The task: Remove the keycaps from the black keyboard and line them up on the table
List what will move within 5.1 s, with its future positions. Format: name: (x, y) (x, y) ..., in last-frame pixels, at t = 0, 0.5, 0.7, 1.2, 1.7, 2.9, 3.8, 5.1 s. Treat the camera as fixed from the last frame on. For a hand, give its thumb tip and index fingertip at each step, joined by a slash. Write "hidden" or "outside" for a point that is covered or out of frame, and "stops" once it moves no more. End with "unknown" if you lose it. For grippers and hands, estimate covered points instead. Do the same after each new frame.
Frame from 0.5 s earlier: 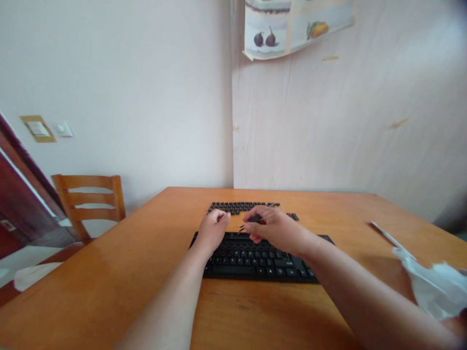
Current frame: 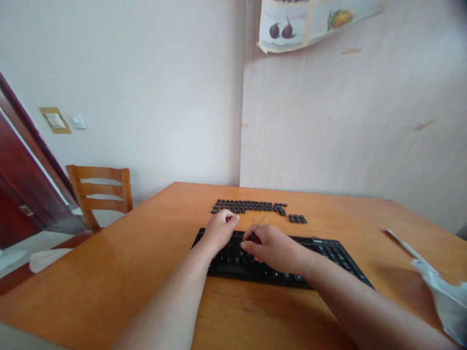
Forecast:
wire keycap puller with black handle: (254, 237) (249, 238) (250, 235) (261, 223) (260, 224) (259, 219) (254, 206) (265, 202)
black keycap: hidden hidden (242, 256) (244, 233) (245, 223) (246, 220) (252, 211) (246, 210)
left hand: (239, 217)/(237, 222) (240, 218)/(239, 222) (241, 219)/(239, 224) (239, 217)/(239, 222) (246, 222)/(244, 219) (246, 220)/(243, 217) (220, 201)/(220, 203) (230, 207)/(230, 209)
right hand: (244, 246)/(246, 246) (240, 247)/(240, 248) (241, 241)/(243, 246) (252, 222)/(252, 225) (252, 224)/(250, 221) (250, 223)/(248, 221) (254, 213)/(254, 214) (257, 201)/(256, 212)

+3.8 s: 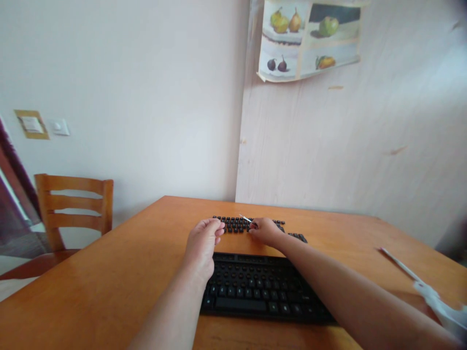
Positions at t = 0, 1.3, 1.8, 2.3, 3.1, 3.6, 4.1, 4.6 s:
wire keycap puller with black handle: (252, 224) (267, 221) (265, 261) (260, 268) (275, 249) (275, 252) (275, 248) (272, 240)
black keycap: hidden hidden hidden (253, 293) (256, 260) (255, 247) (255, 247) (256, 241)
left hand: (221, 220)/(220, 222) (231, 227)/(230, 229) (237, 231)/(236, 235) (238, 232)/(237, 237) (248, 242)/(249, 246) (257, 246)/(254, 244) (257, 247)/(254, 241) (249, 240)/(247, 237)
right hand: (252, 232)/(252, 232) (259, 221)/(258, 232) (255, 270)/(256, 271) (249, 277)/(252, 280) (265, 249)/(264, 254) (266, 252)/(262, 248) (265, 248)/(259, 245) (263, 243)/(259, 240)

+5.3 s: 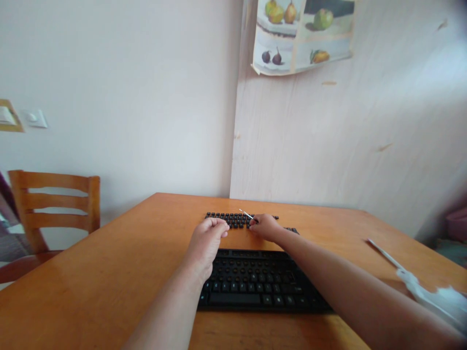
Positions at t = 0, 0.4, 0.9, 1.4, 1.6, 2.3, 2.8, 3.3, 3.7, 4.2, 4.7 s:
wire keycap puller with black handle: (253, 220) (252, 220) (252, 221) (266, 212) (269, 227) (265, 260) (264, 259) (264, 256) (265, 253) (273, 246) (273, 252)
black keycap: hidden hidden hidden hidden hidden hidden hidden (257, 287) (257, 281) (258, 263) (255, 252)
left hand: (228, 225)/(227, 227) (228, 224)/(228, 227) (229, 226)/(229, 228) (234, 228)/(234, 230) (237, 232)/(238, 234) (241, 235)/(240, 238) (242, 236)/(241, 238) (246, 244)/(246, 246) (246, 247)/(247, 248) (247, 245)/(249, 246) (254, 250)/(253, 245)
right hand: (253, 229)/(253, 229) (251, 227)/(251, 228) (251, 226)/(251, 227) (261, 211)/(258, 224) (262, 230)/(261, 239) (256, 267)/(256, 271) (255, 266)/(255, 269) (254, 264)/(257, 270) (254, 261)/(259, 268) (263, 247)/(265, 254) (261, 252)/(262, 252)

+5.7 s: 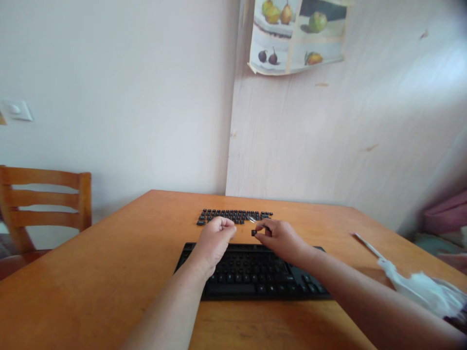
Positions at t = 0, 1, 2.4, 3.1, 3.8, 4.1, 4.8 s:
wire keycap puller with black handle: (266, 228) (252, 218) (271, 242) (261, 252) (273, 240) (271, 244) (270, 245)
black keycap: (254, 232) (247, 223) stops
black keycap: hidden hidden hidden (257, 278) (260, 257) (255, 248) (254, 247)
left hand: (237, 229)/(236, 228) (228, 222)/(228, 224) (239, 231)/(239, 234) (242, 235)/(243, 239) (252, 247)/(252, 249) (256, 247)/(254, 244) (255, 245)/(253, 235)
right hand: (258, 235)/(257, 234) (251, 223)/(251, 224) (262, 248)/(262, 250) (254, 260)/(255, 263) (264, 242)/(264, 248) (260, 247)/(260, 246) (260, 250)/(255, 246)

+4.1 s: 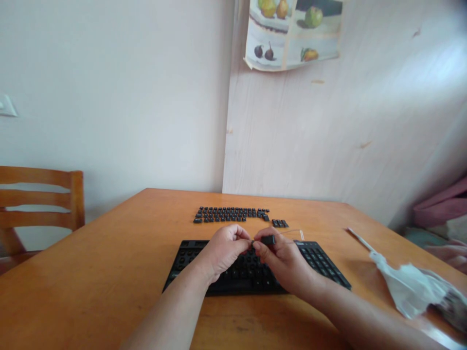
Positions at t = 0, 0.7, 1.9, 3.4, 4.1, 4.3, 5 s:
wire keycap puller with black handle: (267, 240) (266, 241) (255, 215) (277, 230) (266, 248) (269, 245) (276, 239)
black keycap: (251, 244) (250, 243) (250, 219) stops
black keycap: hidden hidden hidden hidden (260, 273) (261, 268) (258, 245)
left hand: (252, 243)/(250, 241) (252, 241)/(250, 231) (228, 222)/(228, 222) (243, 235)/(244, 238) (242, 237)/(245, 240) (243, 239)/(245, 241) (257, 245)/(256, 244)
right hand: (256, 243)/(256, 242) (256, 246)/(251, 243) (254, 220)/(253, 221) (267, 238)/(267, 239) (259, 258)/(262, 260) (260, 253)/(263, 258) (264, 242)/(265, 245)

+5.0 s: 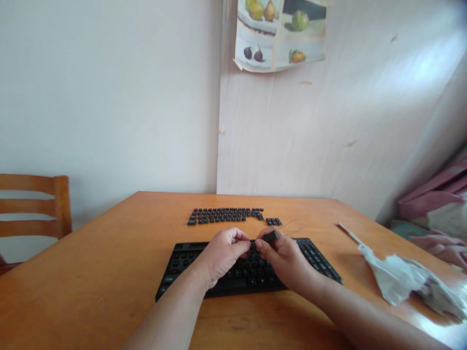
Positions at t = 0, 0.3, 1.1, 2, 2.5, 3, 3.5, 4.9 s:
wire keycap puller with black handle: (269, 237) (268, 242) (265, 246) (256, 214) (254, 215) (272, 207) (273, 235) (270, 244)
black keycap: (252, 244) (250, 242) (249, 245) (250, 218) stops
left hand: (251, 244)/(250, 243) (249, 248)/(248, 243) (249, 247)/(248, 241) (225, 221)/(225, 222) (225, 222)/(225, 223) (231, 227)/(232, 229) (242, 233)/(241, 237) (244, 243)/(244, 244)
right hand: (258, 241)/(259, 243) (257, 245)/(256, 244) (255, 250)/(250, 246) (254, 219)/(255, 221) (251, 219)/(252, 220) (267, 205)/(264, 216) (265, 242)/(265, 242) (260, 253)/(262, 256)

